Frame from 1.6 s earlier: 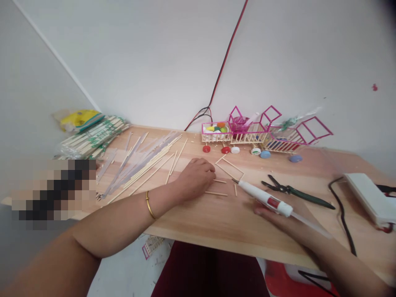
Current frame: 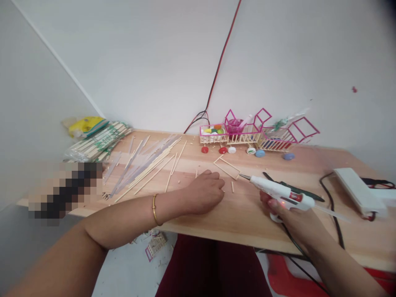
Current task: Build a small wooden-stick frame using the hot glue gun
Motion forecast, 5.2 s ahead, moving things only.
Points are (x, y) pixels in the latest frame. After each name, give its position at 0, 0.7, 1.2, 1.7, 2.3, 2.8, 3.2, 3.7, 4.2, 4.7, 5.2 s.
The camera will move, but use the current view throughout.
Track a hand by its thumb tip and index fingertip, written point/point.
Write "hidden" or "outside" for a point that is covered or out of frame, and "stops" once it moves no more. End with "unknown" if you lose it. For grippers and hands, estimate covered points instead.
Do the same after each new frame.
white hot glue gun: (282, 193) (276, 197) (268, 199) (273, 197) (251, 191) (248, 195) (246, 195) (245, 194) (245, 193) (245, 194) (252, 194)
left hand: (219, 198)/(213, 200) (117, 285)/(127, 292) (173, 218)/(170, 224) (177, 181)/(175, 183) (205, 195)/(208, 195) (217, 178)/(213, 180) (217, 177)/(212, 180) (216, 177)/(211, 180) (216, 177)/(211, 181) (216, 177)/(211, 181) (216, 176)/(213, 178)
right hand: (266, 200)/(262, 200) (263, 203)/(262, 201) (255, 205)/(254, 202) (260, 204)/(259, 197) (245, 198)/(249, 197) (245, 203)/(247, 200) (243, 202)/(247, 201) (242, 199)/(244, 200) (242, 197)/(243, 199) (242, 197)/(245, 199) (247, 202)/(251, 202)

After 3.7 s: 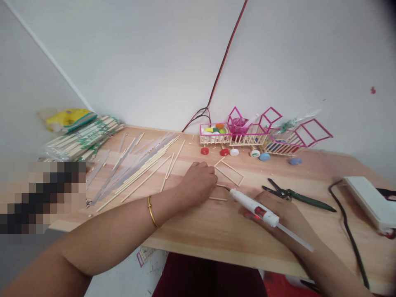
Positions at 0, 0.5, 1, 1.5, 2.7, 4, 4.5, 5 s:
white hot glue gun: (254, 208) (253, 207) (253, 208) (262, 208) (263, 203) (322, 195) (313, 194) (307, 195)
left hand: (217, 184)/(211, 186) (217, 183)/(211, 187) (217, 183)/(211, 187) (217, 183)/(214, 184) (221, 198)/(214, 199) (219, 197)/(214, 197) (215, 188)/(213, 188) (212, 184)/(211, 186)
right hand: (248, 212)/(250, 212) (248, 209)/(249, 211) (248, 209)/(250, 210) (254, 215)/(258, 215) (257, 211)/(259, 209) (300, 209)/(309, 205) (314, 207)/(313, 200) (314, 207)/(313, 195)

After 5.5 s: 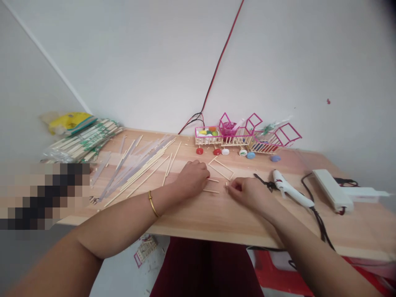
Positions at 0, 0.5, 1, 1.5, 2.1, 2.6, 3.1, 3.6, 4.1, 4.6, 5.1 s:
short wooden stick: (226, 186) (221, 187) stops
left hand: (208, 179)/(206, 180) (210, 180)/(207, 183) (209, 181)/(206, 184) (207, 180)/(205, 184) (207, 183)/(205, 185) (215, 191)/(210, 194) (215, 188)/(212, 190) (210, 169)/(208, 168) (206, 162)/(205, 160) (208, 159)/(195, 167) (194, 161)/(186, 164)
right hand: (229, 185)/(235, 193) (222, 187)/(229, 194) (219, 187)/(224, 193) (220, 186)/(224, 192) (220, 186)/(225, 193) (220, 185)/(227, 193) (221, 185)/(226, 190) (222, 194)/(220, 183) (222, 193)/(219, 184) (225, 189)/(223, 181) (240, 162)/(240, 165)

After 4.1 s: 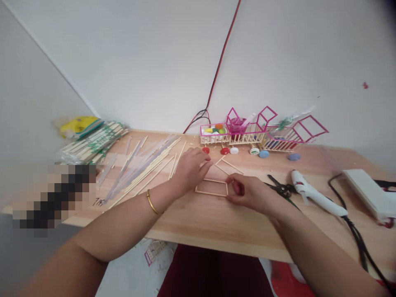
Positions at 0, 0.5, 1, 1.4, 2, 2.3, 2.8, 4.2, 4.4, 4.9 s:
left hand: (212, 163)/(211, 161) (214, 159)/(200, 168) (198, 161)/(190, 165) (196, 176)/(191, 181) (200, 181)/(193, 184) (200, 174)/(193, 179) (197, 165)/(195, 168) (207, 169)/(200, 171) (206, 170)/(199, 174) (203, 172)/(198, 178)
right hand: (230, 197)/(228, 187) (234, 193)/(232, 184) (251, 163)/(251, 166) (228, 191)/(225, 177) (228, 185)/(225, 179) (223, 184)/(221, 183) (218, 181)/(219, 185) (223, 174)/(222, 176) (224, 176)/(222, 179) (235, 184)/(235, 187)

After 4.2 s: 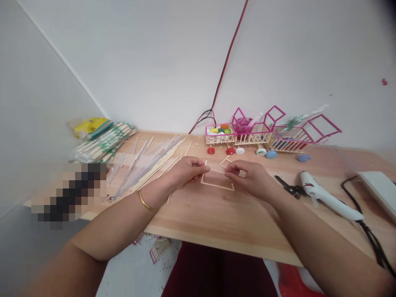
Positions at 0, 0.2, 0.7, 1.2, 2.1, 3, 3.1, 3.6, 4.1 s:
rectangular wooden stick frame: (218, 179) (217, 180) (216, 185) (219, 186) stops
left hand: (213, 169)/(205, 171) (212, 170)/(205, 173) (208, 172)/(204, 177) (214, 182)/(216, 182) (215, 186)/(214, 184) stops
right hand: (229, 174)/(228, 175) (229, 176)/(228, 178) (241, 184)/(241, 187) (237, 185)/(237, 190) (228, 189)/(236, 195) (229, 188)/(239, 195) stops

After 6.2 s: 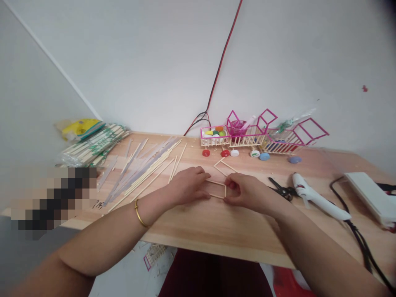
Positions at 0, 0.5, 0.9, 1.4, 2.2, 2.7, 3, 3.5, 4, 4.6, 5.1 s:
left hand: (210, 197)/(212, 178) (206, 170)/(192, 180) (202, 165)/(189, 176) (200, 162)/(192, 175) (199, 163)/(190, 173) (200, 172)/(192, 178) (200, 176)/(192, 182) (195, 179)/(191, 187) (198, 178)/(190, 187) (199, 178)/(190, 187) (197, 180)/(194, 183)
right hand: (227, 199)/(228, 189) (226, 180)/(230, 178) (236, 164)/(237, 170) (229, 178)/(234, 171) (228, 200)/(227, 185) (226, 198)/(227, 188) (226, 199)/(227, 188) (231, 187)/(228, 188) stops

